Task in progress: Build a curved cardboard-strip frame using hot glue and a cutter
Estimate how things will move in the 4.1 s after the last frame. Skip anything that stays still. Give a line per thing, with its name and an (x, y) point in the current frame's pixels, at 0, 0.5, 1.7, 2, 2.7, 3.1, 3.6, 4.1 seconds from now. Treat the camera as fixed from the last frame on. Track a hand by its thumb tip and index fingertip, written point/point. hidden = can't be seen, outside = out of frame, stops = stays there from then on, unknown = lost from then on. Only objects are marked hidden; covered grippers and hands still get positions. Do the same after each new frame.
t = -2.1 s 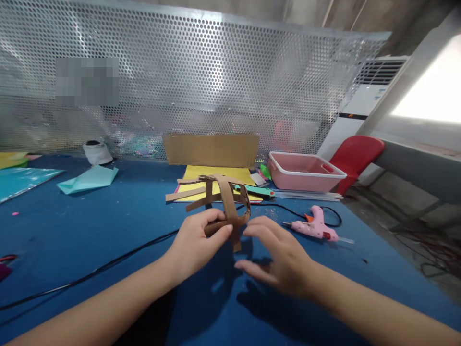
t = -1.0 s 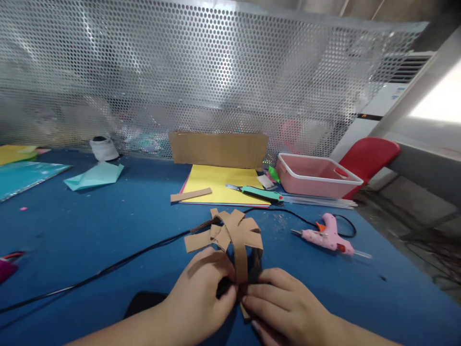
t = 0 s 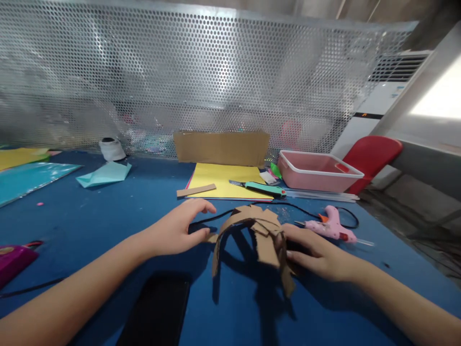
curved cardboard-strip frame: (254, 235) (252, 245) (257, 254) (257, 252) (261, 246) (260, 241) stops
left hand: (206, 229)/(215, 216) (212, 259)/(214, 252) (212, 284)/(220, 264) (223, 296)/(233, 295) (244, 282)/(239, 287) (234, 274)/(241, 280) (236, 275)/(248, 273) (245, 268)/(252, 269)
right hand: (284, 251)/(281, 254) (286, 255)/(274, 253) (311, 285)/(295, 283) (296, 295)/(281, 290) (287, 279)/(274, 276) (284, 273)/(274, 273) (279, 269)/(276, 273) (287, 282)/(276, 277)

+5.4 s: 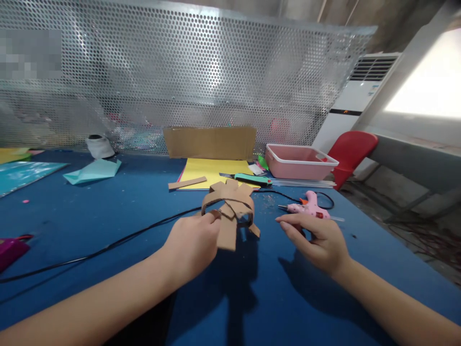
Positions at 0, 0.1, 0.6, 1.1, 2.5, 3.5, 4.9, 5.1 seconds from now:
curved cardboard-strip frame: (230, 207) (231, 206) (234, 205) (232, 211) (233, 210) (235, 209) (231, 222) (235, 220)
left hand: (211, 232)/(221, 230) (217, 228)/(225, 228) (230, 242)/(231, 232) (249, 271)/(261, 245) (214, 265)/(215, 266) (216, 242)/(214, 244) (243, 251)/(247, 249) (241, 252)/(248, 248)
right hand: (285, 223)/(277, 225) (283, 224)/(275, 225) (265, 239)/(257, 235) (265, 235)/(255, 231) (267, 227)/(260, 220) (260, 228)/(258, 226) (253, 254)/(249, 246) (252, 257)/(252, 252)

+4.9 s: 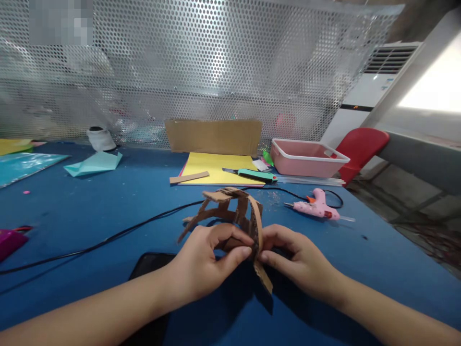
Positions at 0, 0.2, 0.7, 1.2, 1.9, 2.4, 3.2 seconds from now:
curved cardboard-strip frame: (234, 219) (238, 217) (262, 208) (264, 196) (261, 197) (245, 194) (241, 201)
left hand: (247, 251)/(252, 249) (245, 253)/(253, 248) (262, 285)/(265, 242) (237, 249)/(251, 231) (235, 240)/(242, 242) (231, 233)/(237, 233) (230, 241)/(245, 230)
right hand: (258, 254)/(254, 245) (258, 258)/(256, 252) (255, 254)/(260, 248) (247, 248)/(253, 236) (247, 238)/(244, 235) (270, 264)/(253, 259) (317, 236)/(299, 218)

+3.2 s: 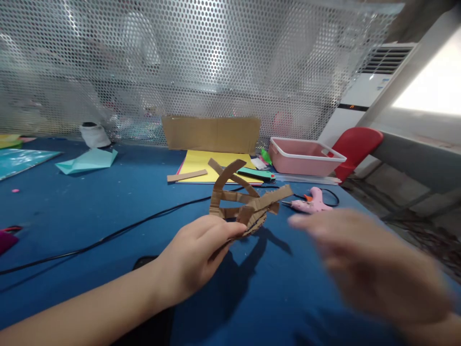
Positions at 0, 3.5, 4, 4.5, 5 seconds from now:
curved cardboard-strip frame: (241, 200) (238, 213) stops
pink hot glue gun: (313, 204) hidden (303, 273) stops
left hand: (229, 240)/(245, 230) (230, 256)/(244, 247) stops

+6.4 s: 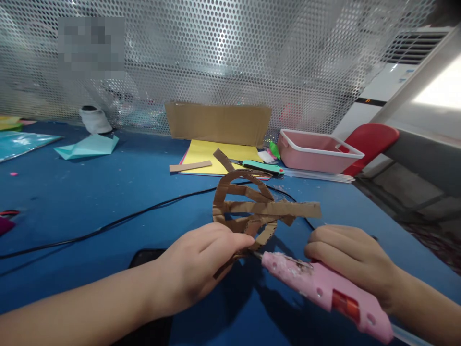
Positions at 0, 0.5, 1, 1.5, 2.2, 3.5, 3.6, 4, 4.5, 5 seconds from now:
curved cardboard-strip frame: (247, 208) (244, 199) (233, 188) (242, 192) (237, 205) (240, 207) (241, 207) (240, 205) (236, 203) (236, 206)
pink hot glue gun: (327, 289) (331, 235) (333, 208) (339, 204) stops
left hand: (231, 255)/(252, 243) (223, 239)/(235, 216) (220, 215)/(221, 209) (240, 228)/(235, 214) (239, 246)/(240, 235) (236, 250)/(238, 226) (237, 249)/(239, 230) (239, 243)/(244, 237) (244, 247)/(252, 244) (240, 251)/(245, 252)

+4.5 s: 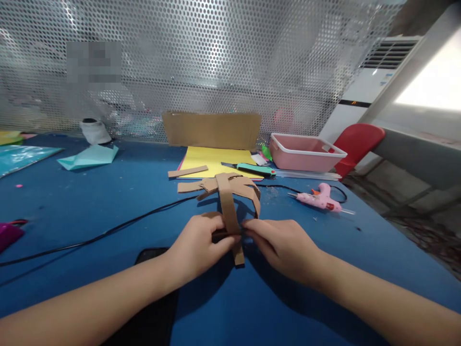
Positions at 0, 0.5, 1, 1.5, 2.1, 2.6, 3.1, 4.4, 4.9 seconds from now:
curved cardboard-strip frame: (230, 202) (230, 204) (235, 201) (252, 218) (256, 207) (238, 155) (233, 154) (216, 130) (211, 125)
left hand: (238, 238)/(244, 236) (235, 243)/(240, 244) (246, 261)/(243, 242) (216, 218)/(218, 223) (227, 209)/(231, 212) (218, 130)/(224, 144) (248, 178)/(246, 182) unknown
right hand: (252, 232)/(242, 231) (249, 236)/(243, 240) (268, 212)/(259, 219) (273, 211)/(264, 211) (263, 214)/(282, 225) (274, 167)/(269, 179) (266, 166)/(265, 175) (251, 139)/(248, 159) (247, 152)/(242, 160)

